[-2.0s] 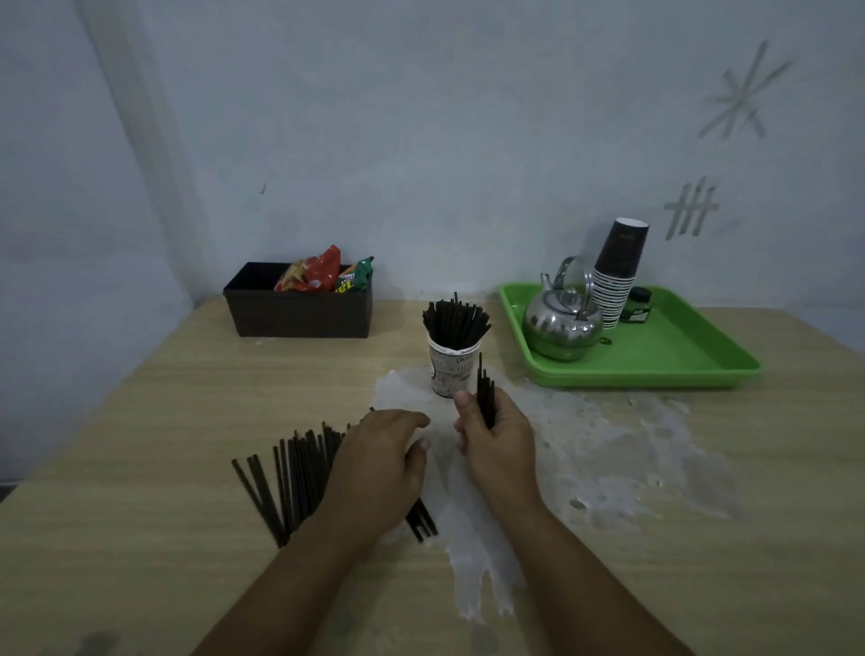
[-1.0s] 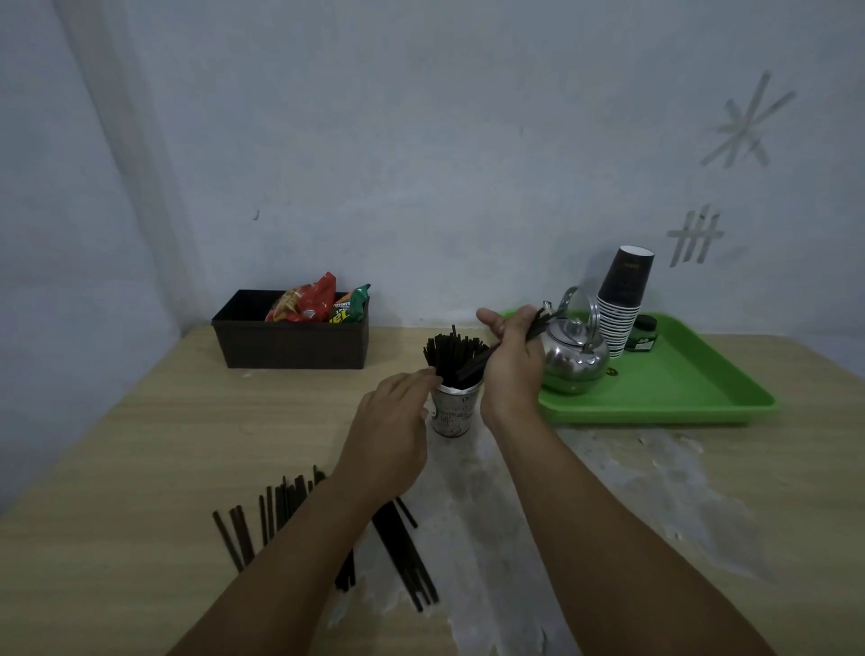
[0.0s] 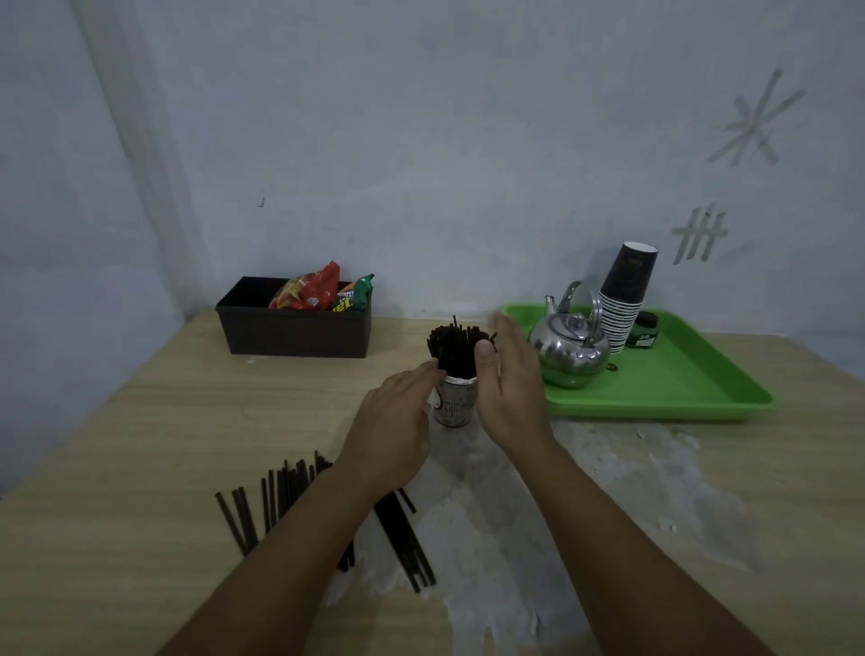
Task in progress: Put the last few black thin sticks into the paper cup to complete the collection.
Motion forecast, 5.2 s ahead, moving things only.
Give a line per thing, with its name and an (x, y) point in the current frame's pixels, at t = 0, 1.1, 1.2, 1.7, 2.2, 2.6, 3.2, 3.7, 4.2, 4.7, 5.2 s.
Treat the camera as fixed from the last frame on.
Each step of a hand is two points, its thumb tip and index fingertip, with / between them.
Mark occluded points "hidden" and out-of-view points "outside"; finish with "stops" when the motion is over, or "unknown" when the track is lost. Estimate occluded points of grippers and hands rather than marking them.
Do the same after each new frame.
bundle of thin black sticks: (305, 484) (329, 496) (330, 495) (352, 485) (371, 467) (433, 399) (485, 426) (506, 440) (521, 420) (514, 337) (487, 351)
several loose thin black sticks: (249, 515) (268, 540) (265, 543) (265, 524) stops
left hand: (422, 409)/(443, 366) (258, 509)/(273, 487) (253, 508)/(268, 482) (262, 510)/(281, 486) (281, 507)/(299, 478) (333, 473)/(346, 450) (417, 469)/(424, 445) (417, 456)/(422, 431) (425, 409)/(440, 376) (419, 405)/(442, 367) (420, 404)/(442, 364)
right hand: (483, 340)/(494, 314) (305, 510)/(363, 501) (280, 519)/(357, 491) (325, 508)/(349, 497) (353, 494)/(365, 477) (414, 427)/(406, 422) (451, 425)/(453, 433) (484, 412)/(479, 430) (520, 362)/(498, 401) (538, 288)/(513, 317) (463, 328)/(496, 316)

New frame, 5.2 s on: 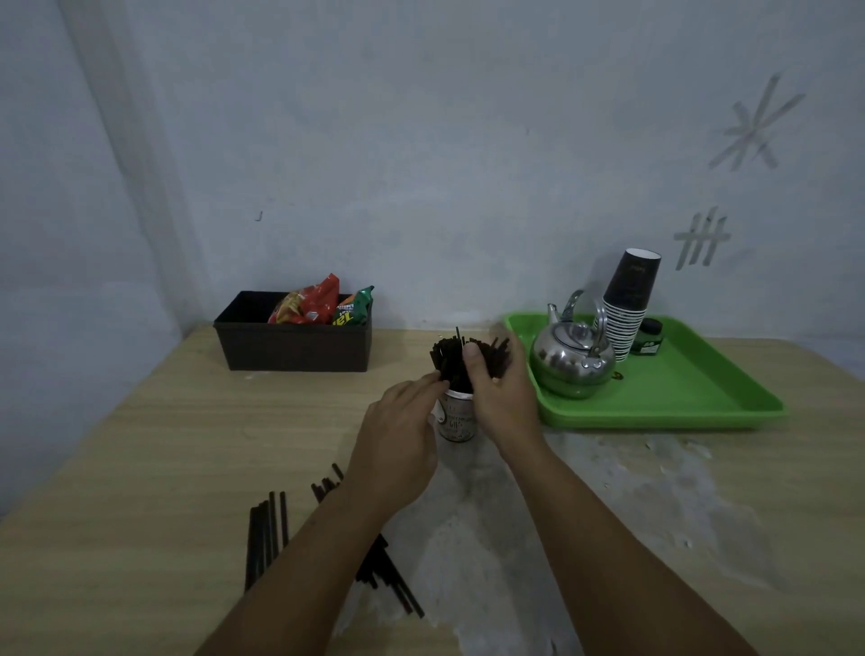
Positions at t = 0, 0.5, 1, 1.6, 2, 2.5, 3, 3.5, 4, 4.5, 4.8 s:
bundle of thin black sticks: (374, 555) (374, 555) (374, 555) (334, 526) (331, 526) (352, 486) (480, 438) (519, 430) (539, 423) (522, 347) (498, 349)
left hand: (425, 420)/(446, 379) (428, 424)/(446, 377) (337, 476)/(342, 450) (284, 541)/(291, 521) (291, 537)/(294, 527) (292, 528)/(297, 512) (394, 489)/(403, 470) (442, 456)/(446, 437) (434, 412)/(443, 373) (427, 412)/(453, 369) (425, 414)/(449, 372)
right hand: (467, 341)/(500, 328) (479, 353)/(496, 324) (402, 473)/(410, 467) (330, 521)/(356, 509) (347, 516)/(357, 506) (364, 485)/(366, 478) (457, 406)/(456, 411) (491, 415)/(485, 423) (516, 393)/(496, 409) (536, 313)/(498, 323) (484, 327)/(467, 325)

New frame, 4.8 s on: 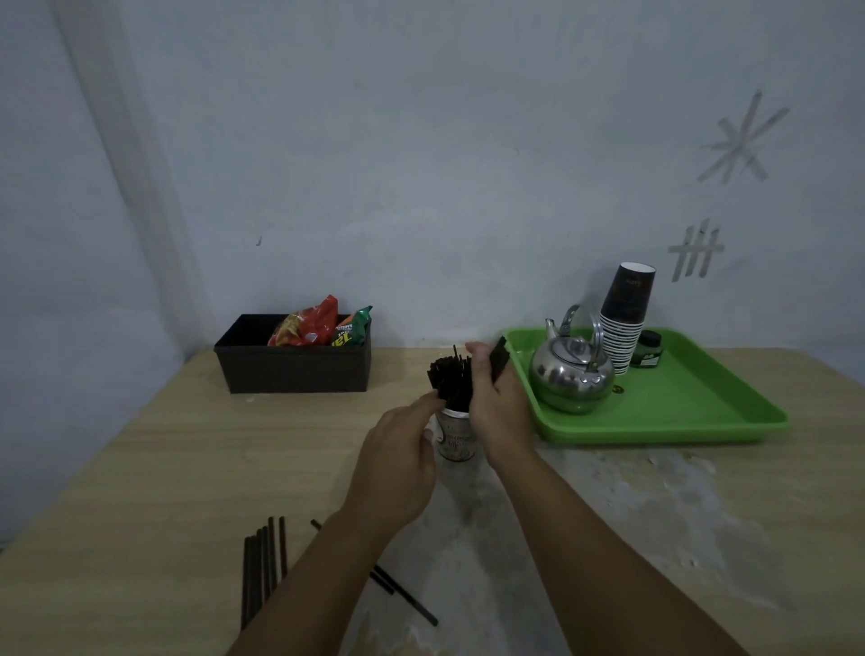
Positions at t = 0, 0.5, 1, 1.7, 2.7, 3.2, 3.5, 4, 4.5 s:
small bunch of thin black sticks: (381, 575) (381, 575) (381, 575) (343, 564) (395, 519) (399, 498) (391, 519) (426, 515) (408, 525)
several loose thin black sticks: (262, 565) (262, 565) (262, 565) (262, 565) (262, 581) (286, 545) (351, 555) (295, 573) (360, 558)
left hand: (423, 435)/(446, 392) (425, 438)/(449, 392) (364, 459)/(372, 439) (279, 534)/(288, 507) (277, 571)/(254, 584) (292, 546)/(283, 529) (358, 545)/(336, 515) (299, 574)/(288, 584) (369, 553)/(348, 540)
right hand: (480, 346)/(463, 344) (476, 362)/(481, 338) (411, 448)/(409, 436) (373, 558)/(371, 540) (395, 490)/(389, 459) (384, 488)/(367, 489) (370, 492)/(354, 518) (429, 454)/(404, 473) (379, 489)/(365, 510)

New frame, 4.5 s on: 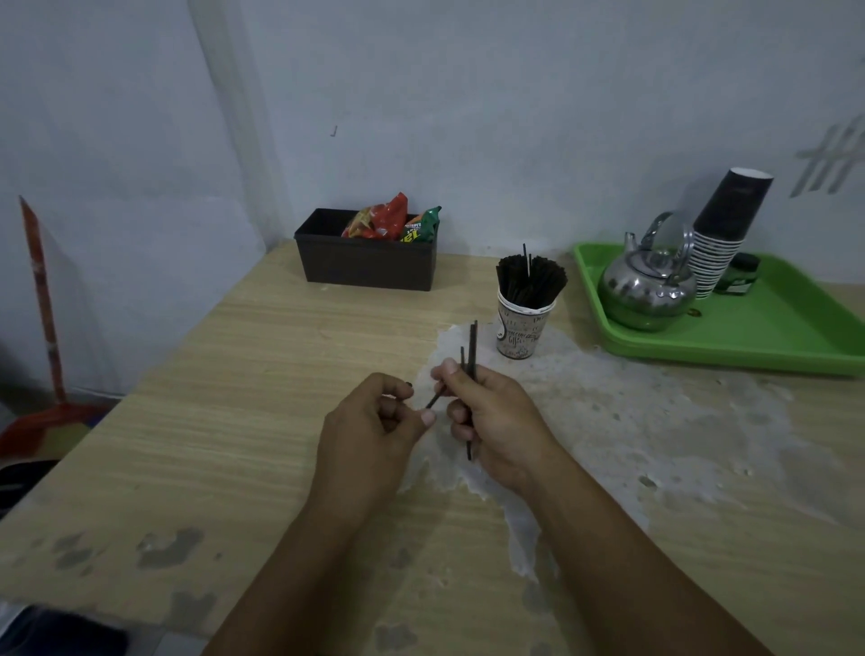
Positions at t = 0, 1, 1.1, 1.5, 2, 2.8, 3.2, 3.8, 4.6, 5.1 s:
small bunch of thin black sticks: (470, 390) (483, 386) (479, 385) (516, 384) (499, 387) (552, 346) (552, 354) (612, 275) (580, 253) (558, 258)
several loose thin black sticks: (428, 404) (428, 385) (439, 389) (390, 422) (404, 411) hidden hidden hidden hidden hidden
left hand: (433, 409)/(416, 396) (412, 400)/(414, 407) (425, 402)/(426, 408) (396, 418)/(379, 415) (384, 433)/(376, 439) (461, 382)/(468, 379) (476, 360)/(483, 343) (492, 330)/(515, 297) stops
right hand: (444, 361)/(430, 379) (451, 356)/(444, 376) (447, 364)/(436, 380) (511, 349)/(489, 359) (463, 369)/(464, 378) (532, 330)/(520, 327) (530, 331)/(511, 340) (634, 240)/(579, 252) (576, 225)/(543, 246) (525, 237)/(570, 221)

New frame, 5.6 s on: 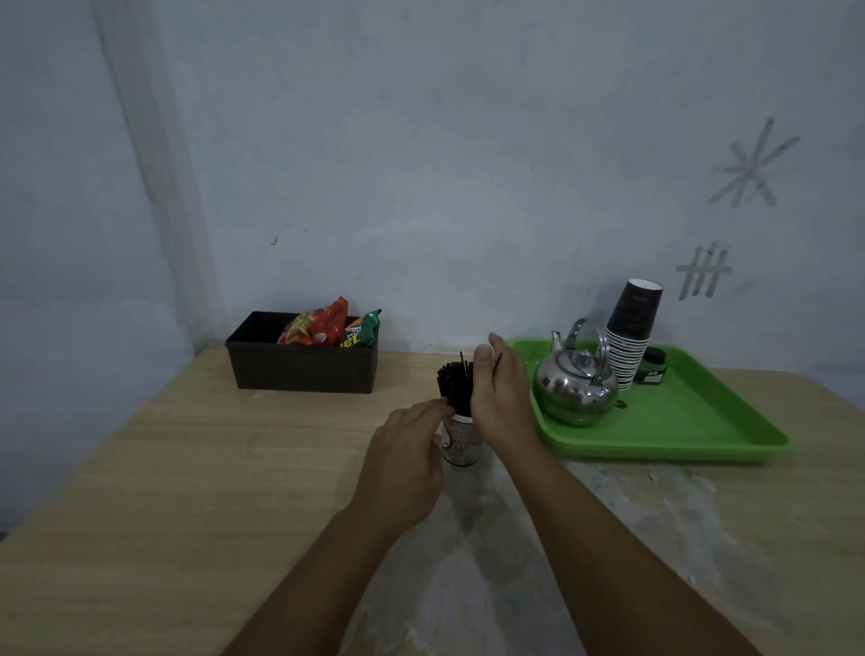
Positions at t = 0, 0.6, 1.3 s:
patterned paper cup: (461, 440) (461, 440) (459, 402)
left hand: (430, 442)/(457, 408) (434, 442)/(461, 404) (435, 458)/(415, 426)
right hand: (482, 344)/(494, 330) (473, 388)/(490, 355) (441, 414)/(471, 406)

